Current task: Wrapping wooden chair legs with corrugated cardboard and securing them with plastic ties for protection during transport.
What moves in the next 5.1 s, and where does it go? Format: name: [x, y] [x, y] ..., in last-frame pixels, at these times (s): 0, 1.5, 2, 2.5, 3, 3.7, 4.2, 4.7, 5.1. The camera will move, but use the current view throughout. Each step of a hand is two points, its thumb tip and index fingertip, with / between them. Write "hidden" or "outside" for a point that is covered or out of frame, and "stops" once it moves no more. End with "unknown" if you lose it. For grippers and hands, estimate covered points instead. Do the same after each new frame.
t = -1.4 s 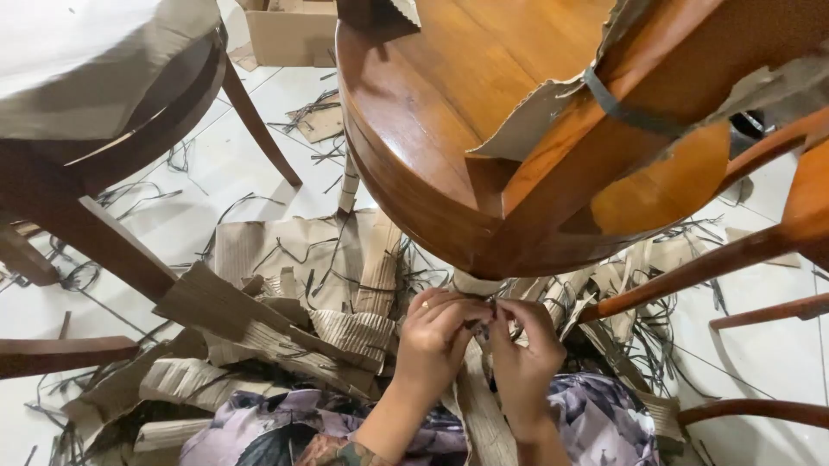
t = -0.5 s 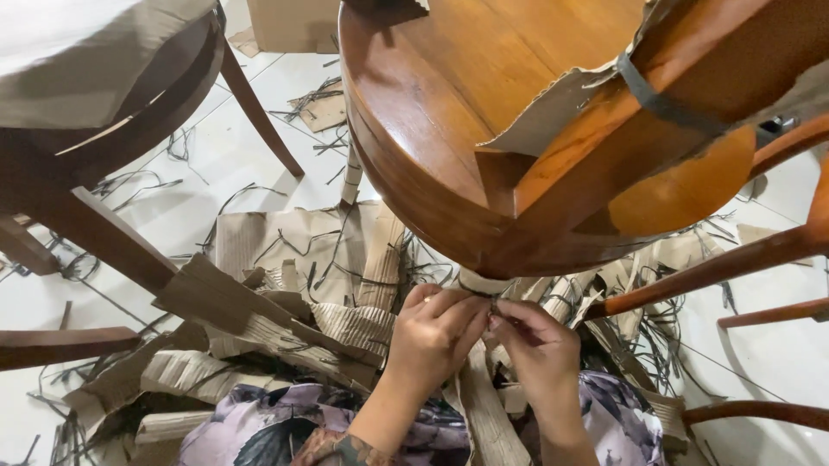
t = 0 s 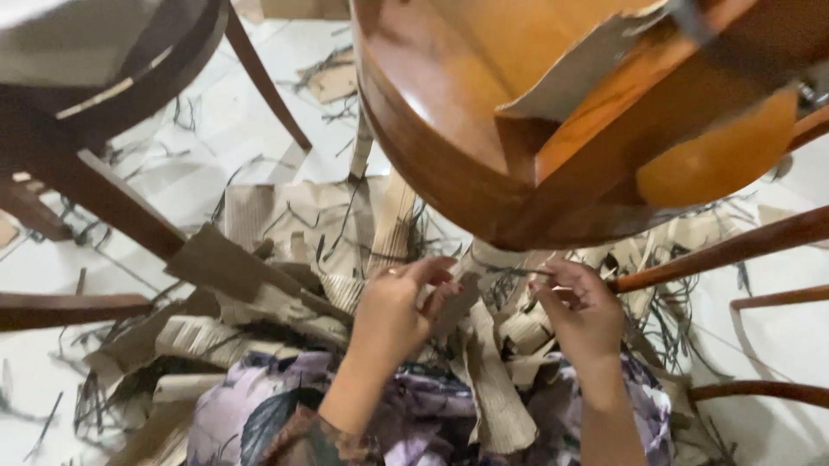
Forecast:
black plastic tie: hidden hidden hidden [345, 324] [357, 318] [359, 309] [454, 323] [474, 265] [467, 265]
left hand: [450, 293]/[452, 269] [386, 327]/[396, 304] [376, 321]/[375, 322] [301, 318]/[311, 294] [289, 313]/[305, 288] [364, 295]/[367, 295] [426, 313]/[428, 295] [452, 250]/[461, 261] [437, 240]/[441, 261]
right hand: [539, 290]/[554, 263] [396, 327]/[399, 327] [420, 344]/[413, 348] [364, 333]/[363, 328] [358, 329]/[359, 322] [370, 337]/[371, 306] [486, 347]/[480, 347] [522, 277]/[516, 271] [502, 277]/[504, 288]

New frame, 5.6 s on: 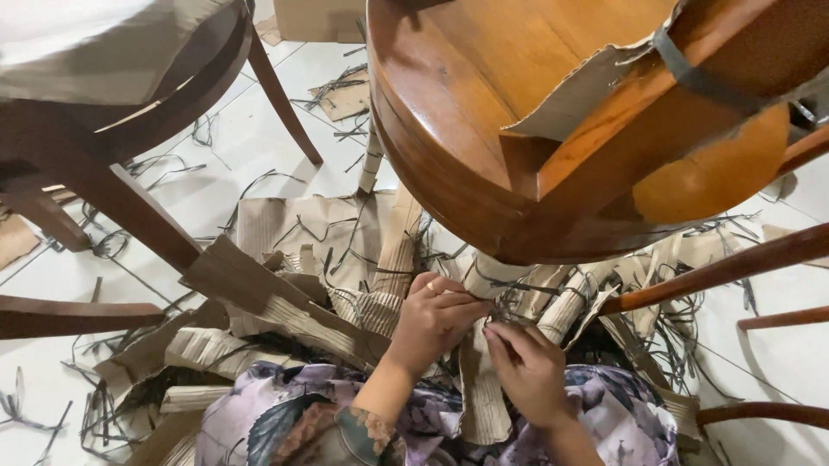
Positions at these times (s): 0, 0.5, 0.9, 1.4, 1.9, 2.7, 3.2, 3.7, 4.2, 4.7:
black plastic tie: [492, 315] [480, 304] [476, 298] [479, 304] [479, 297] [480, 296] [486, 313] [478, 316] [489, 299] [499, 309]
left hand: [488, 309]/[490, 312] [479, 308]/[471, 319] [461, 288]/[464, 288] [457, 289]/[458, 301] [465, 290]/[461, 302] [474, 294]/[463, 298] [480, 315]/[487, 318] [458, 319]/[466, 315] [465, 301]/[481, 307] [473, 322]/[491, 323]
right hand: [486, 338]/[486, 326] [490, 321]/[490, 313] [489, 320]/[481, 311] [502, 330]/[493, 323] [488, 338]/[491, 321] [500, 323]/[482, 307] [494, 320]/[487, 316] [506, 327]/[489, 313] [513, 293]/[512, 293] [516, 318]/[512, 311]

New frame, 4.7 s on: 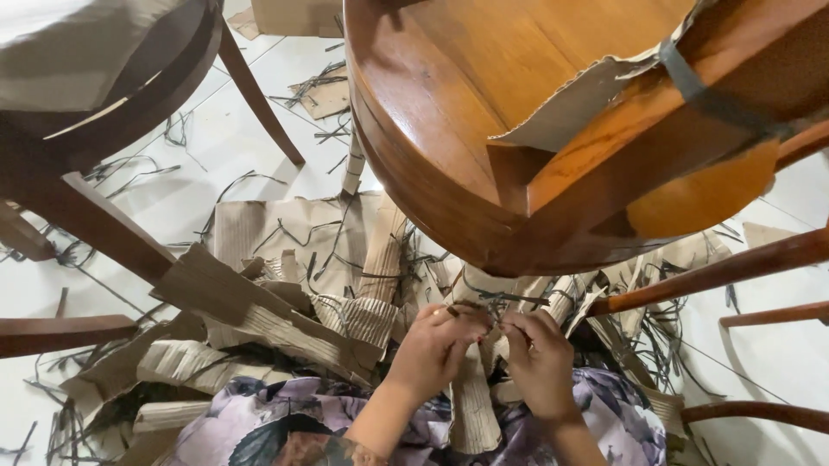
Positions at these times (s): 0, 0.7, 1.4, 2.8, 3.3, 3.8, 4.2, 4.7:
black plastic tie: [490, 318] [498, 323] [484, 317] [481, 320] [477, 323] [477, 322] [473, 318] [468, 307]
left hand: [463, 333]/[482, 334] [477, 322]/[491, 328] [472, 323]/[474, 303] [466, 333]/[483, 337] [465, 325]/[467, 322] [477, 328]/[483, 333] [458, 319]/[462, 335] [441, 326]/[437, 336]
right hand: [507, 327]/[503, 320] [508, 336]/[505, 324] [490, 328]/[483, 327] [488, 332]/[489, 311] [481, 331]/[491, 312] [480, 339]/[490, 319] [490, 337]/[494, 319] [512, 313]/[515, 295]

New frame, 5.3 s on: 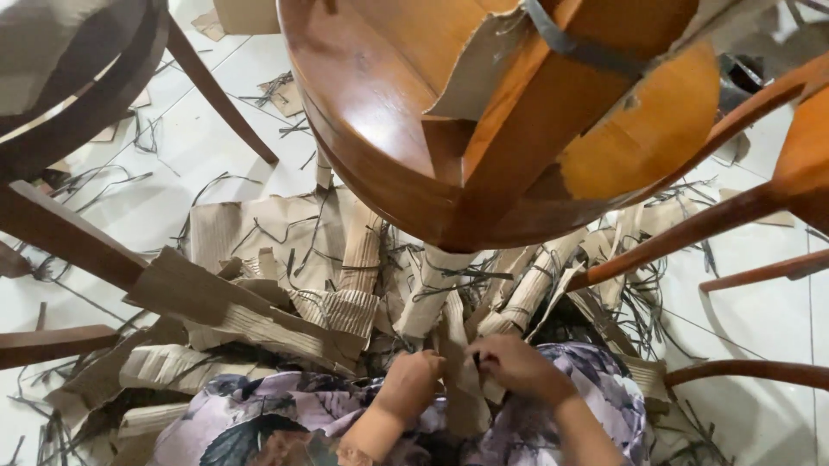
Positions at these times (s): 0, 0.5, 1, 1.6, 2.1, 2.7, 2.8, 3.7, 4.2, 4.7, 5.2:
black plastic tie: hidden [498, 299] [459, 352] [440, 286] [427, 300] [431, 329] [429, 330] [431, 324] [428, 324] [436, 325] [421, 325]
left hand: [438, 382]/[441, 385] [451, 366]/[465, 352] [428, 350]/[430, 368] [398, 299]/[405, 257] [392, 318]/[396, 309] [423, 334]/[439, 324] [429, 333]/[441, 327] [415, 334]/[424, 328] [420, 340]/[428, 340] [420, 338]/[431, 339] [399, 303]/[403, 306]
right hand: [474, 357]/[472, 379] [503, 299]/[510, 309] [491, 360]/[485, 354] [471, 286]/[467, 286] [454, 298]/[452, 298] [436, 342]/[434, 337] [430, 345]/[430, 337] [442, 331]/[436, 317] [440, 330]/[437, 313] [444, 334]/[442, 321] [436, 339]/[432, 344]

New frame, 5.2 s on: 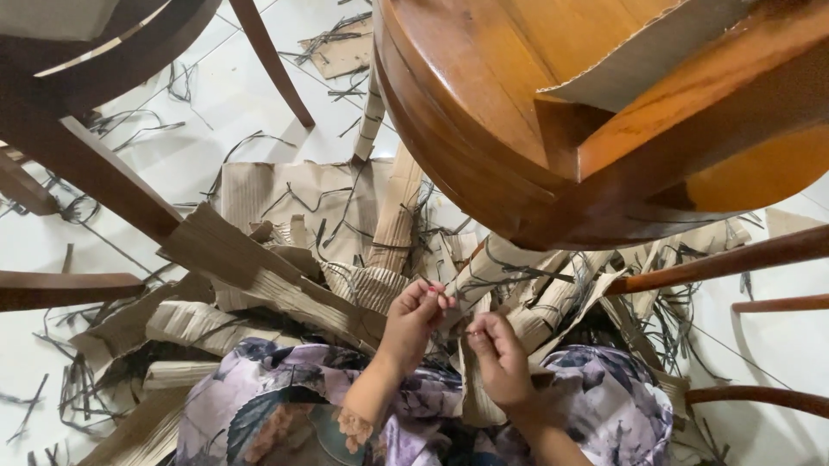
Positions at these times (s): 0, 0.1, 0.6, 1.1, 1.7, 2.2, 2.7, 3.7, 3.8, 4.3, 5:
black plastic tie: [459, 317] [459, 320] [468, 301] [481, 300] [488, 311] [489, 303] [481, 302] stops
left hand: [438, 291]/[442, 295] [438, 289]/[442, 295] [438, 296]/[437, 294] [474, 305]/[468, 308] [482, 309]/[483, 304] [479, 307]/[483, 306] [480, 306]/[484, 307] [480, 311]/[480, 305] [479, 311]/[478, 305] [479, 313]/[479, 307] [475, 314]/[473, 311]
right hand: [473, 333]/[468, 337] [465, 338]/[475, 317] [494, 296]/[501, 306] [497, 296]/[502, 306] [492, 334]/[496, 344] [506, 314]/[508, 300] [486, 314]/[486, 301] [486, 313]/[483, 302] [482, 311]/[482, 300] [482, 313]/[477, 305] [490, 305]/[492, 295]

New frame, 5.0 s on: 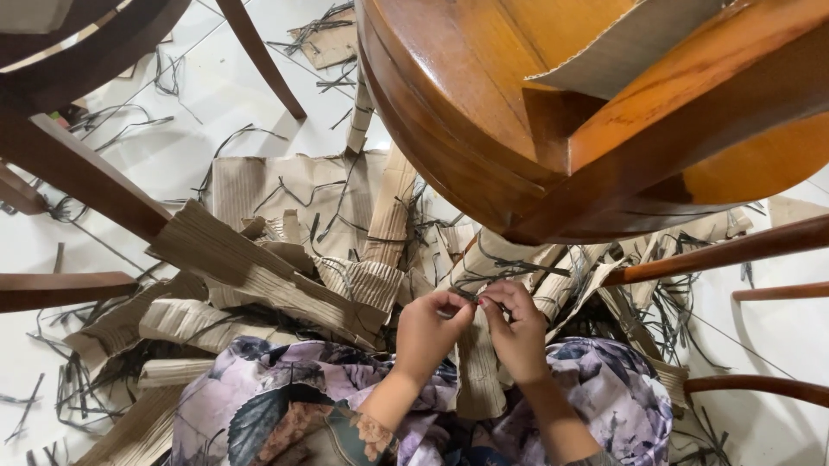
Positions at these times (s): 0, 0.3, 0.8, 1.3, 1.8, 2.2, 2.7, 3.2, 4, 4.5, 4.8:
black plastic tie: hidden hidden hidden hidden hidden hidden [542, 301] [497, 342] [398, 323] [475, 322] [470, 279]
left hand: [471, 308]/[469, 305] [472, 306]/[471, 305] [460, 312]/[454, 307] [430, 317]/[424, 310] [432, 356]/[454, 328] [450, 363]/[459, 354] [440, 352]/[470, 343] [489, 360]/[493, 339] [374, 295]/[386, 299] [418, 319]/[423, 303] [424, 277]/[421, 252]
right hand: [486, 299]/[488, 289] [486, 300]/[489, 290] [493, 300]/[502, 284] [508, 297]/[513, 282] [505, 337]/[476, 328] [535, 304]/[539, 287] [533, 303]/[538, 290] [507, 359]/[502, 336] [433, 323]/[421, 306] [536, 323]/[539, 352] [523, 281]/[524, 276]

